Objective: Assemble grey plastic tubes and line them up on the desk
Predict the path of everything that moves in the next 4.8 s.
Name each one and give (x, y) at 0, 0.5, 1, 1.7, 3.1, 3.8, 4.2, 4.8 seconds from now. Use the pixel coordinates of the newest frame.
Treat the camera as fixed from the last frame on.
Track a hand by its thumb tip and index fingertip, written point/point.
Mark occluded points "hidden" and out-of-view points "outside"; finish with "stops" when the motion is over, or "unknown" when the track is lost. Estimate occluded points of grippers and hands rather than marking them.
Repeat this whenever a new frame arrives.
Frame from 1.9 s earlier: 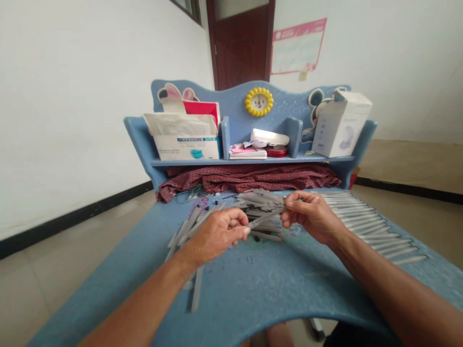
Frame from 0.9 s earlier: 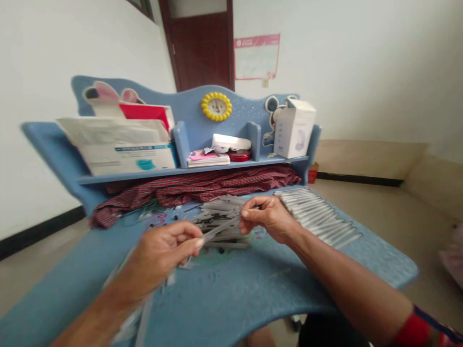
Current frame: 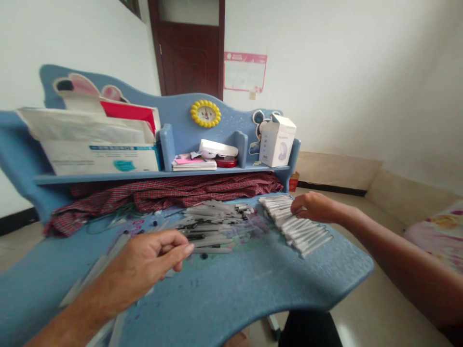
grey plastic pen tube: (288, 218) (301, 225) hidden hidden hidden hidden hidden hidden
grey plastic pen tube: (118, 330) (118, 330) (118, 330) hidden (155, 259) hidden hidden hidden
left hand: (192, 249)/(187, 262) (183, 248)/(176, 262) (167, 252)/(157, 267) (160, 260)/(153, 272) (171, 268)/(171, 276) (136, 267)/(133, 273) (130, 280)/(142, 280) (133, 275)/(146, 275)
right hand: (299, 215)/(293, 219) (308, 223)/(300, 225) (261, 253)/(262, 257) outside (179, 246)/(184, 250) (204, 245)/(203, 250) (206, 244)/(206, 250) (204, 246)/(206, 254)

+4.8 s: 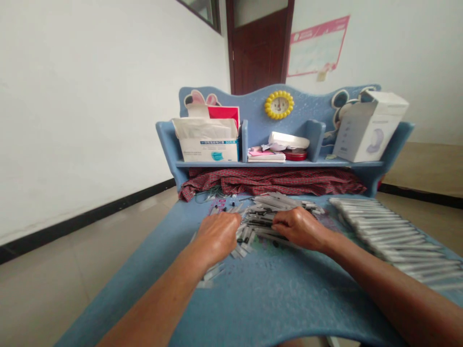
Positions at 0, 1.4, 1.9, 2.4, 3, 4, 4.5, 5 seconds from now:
grey plastic pen tube: hidden (262, 222) (264, 213) (262, 215) (267, 224) (271, 230) stops
left hand: (228, 233)/(235, 235) (262, 234)/(258, 235) (265, 228)/(262, 228) (265, 226)/(263, 226) (265, 236)/(264, 239) (269, 242)/(267, 244) (266, 241)/(266, 244) (264, 242)/(264, 244)
right hand: (276, 227)/(278, 235) (297, 185)/(297, 191) (275, 216)/(278, 220) (277, 243)/(278, 246) (283, 222)/(285, 219) (281, 231)/(282, 228) (278, 232)/(279, 232) (277, 231)/(279, 230)

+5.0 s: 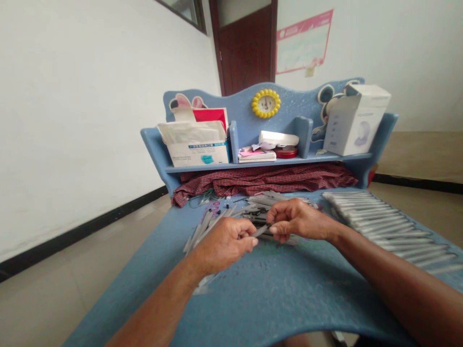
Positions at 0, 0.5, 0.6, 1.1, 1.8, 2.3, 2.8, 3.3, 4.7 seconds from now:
grey plastic pen tube: (260, 230) (261, 232) (260, 232) (260, 232) (260, 233) (262, 246) (268, 240) (270, 238) (266, 218)
left hand: (256, 243)/(256, 246) (257, 245)/(257, 248) (257, 244)/(257, 247) (257, 244)/(255, 248) (256, 243)/(253, 249) (235, 246)/(235, 252) (236, 249)/(238, 257) (239, 250)/(238, 256) (243, 222)/(244, 224)
right hand: (267, 232)/(271, 231) (265, 218)/(277, 235) (265, 223)/(274, 233) (264, 221)/(277, 237) (261, 234)/(274, 240) (281, 239)/(296, 244) (285, 235)/(301, 240) (287, 231)/(304, 236) (289, 218)/(296, 224)

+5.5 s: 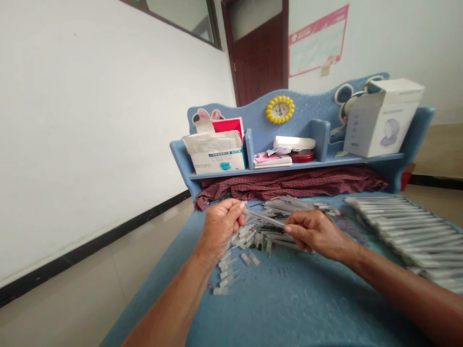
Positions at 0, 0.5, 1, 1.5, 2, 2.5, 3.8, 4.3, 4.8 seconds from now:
grey plastic pen tube: (266, 220) (263, 215) (269, 214) (400, 223) (426, 231) hidden hidden hidden hidden
left hand: (246, 204)/(244, 215) (245, 201)/(244, 212) (261, 204)/(260, 215) (274, 226)/(272, 232) (273, 227)/(271, 232) (261, 232)/(260, 240) (275, 234)/(280, 221) (259, 224)/(264, 216) (256, 228)/(262, 227)
right hand: (282, 229)/(293, 240) (281, 226)/(286, 236) (286, 221)/(281, 219) (426, 222)/(416, 227) (447, 228)/(426, 227) (343, 246)/(347, 255) (288, 230)/(288, 230) (295, 241)/(298, 240) (304, 245)/(300, 244)

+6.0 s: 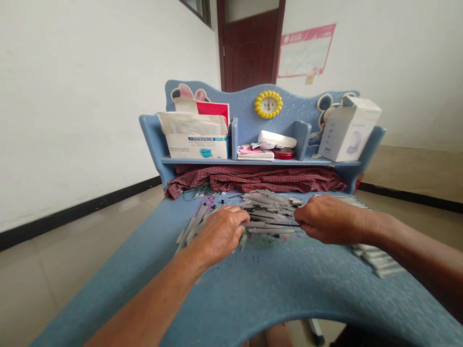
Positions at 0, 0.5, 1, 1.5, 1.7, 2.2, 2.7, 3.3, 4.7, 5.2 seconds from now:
grey plastic pen tube: hidden (254, 211) (255, 216) (259, 216) (260, 217) (259, 219) (261, 226) (261, 226) (258, 222) (252, 220)
left hand: (242, 228)/(247, 230) (249, 223)/(254, 224) (250, 226)/(254, 226) (250, 231)/(254, 232) (250, 232)/(256, 233) (249, 233)/(255, 236) (252, 240)/(257, 241) (252, 240)/(255, 242) (248, 233)/(250, 236) (244, 230)/(245, 232)
right hand: (306, 222)/(308, 229) (277, 224)/(278, 228) (281, 237)/(279, 239) (282, 218)/(280, 221) (281, 220)/(279, 225) (280, 219)/(279, 227) (279, 227)/(276, 230) (277, 225)/(275, 231) (263, 219)/(272, 224) (254, 206)/(267, 217)

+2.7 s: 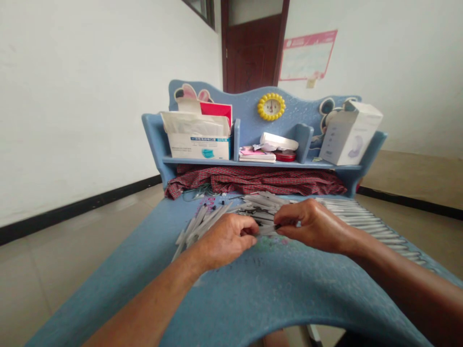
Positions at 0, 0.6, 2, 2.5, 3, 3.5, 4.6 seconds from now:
grey plastic pen tube: (263, 228) (263, 228) (261, 224) (254, 222) (252, 217) (257, 216) (256, 220)
left hand: (254, 242)/(259, 243) (254, 242)/(257, 244) (250, 235)/(252, 238) (246, 232)/(247, 234) (244, 227)/(245, 227) (249, 226)/(250, 232) (248, 232)/(243, 232)
right hand: (282, 229)/(279, 232) (279, 227)/(278, 233) (266, 220)/(274, 226) (257, 208)/(270, 219) (257, 206)/(273, 221) (262, 203)/(277, 217) (262, 208)/(276, 221)

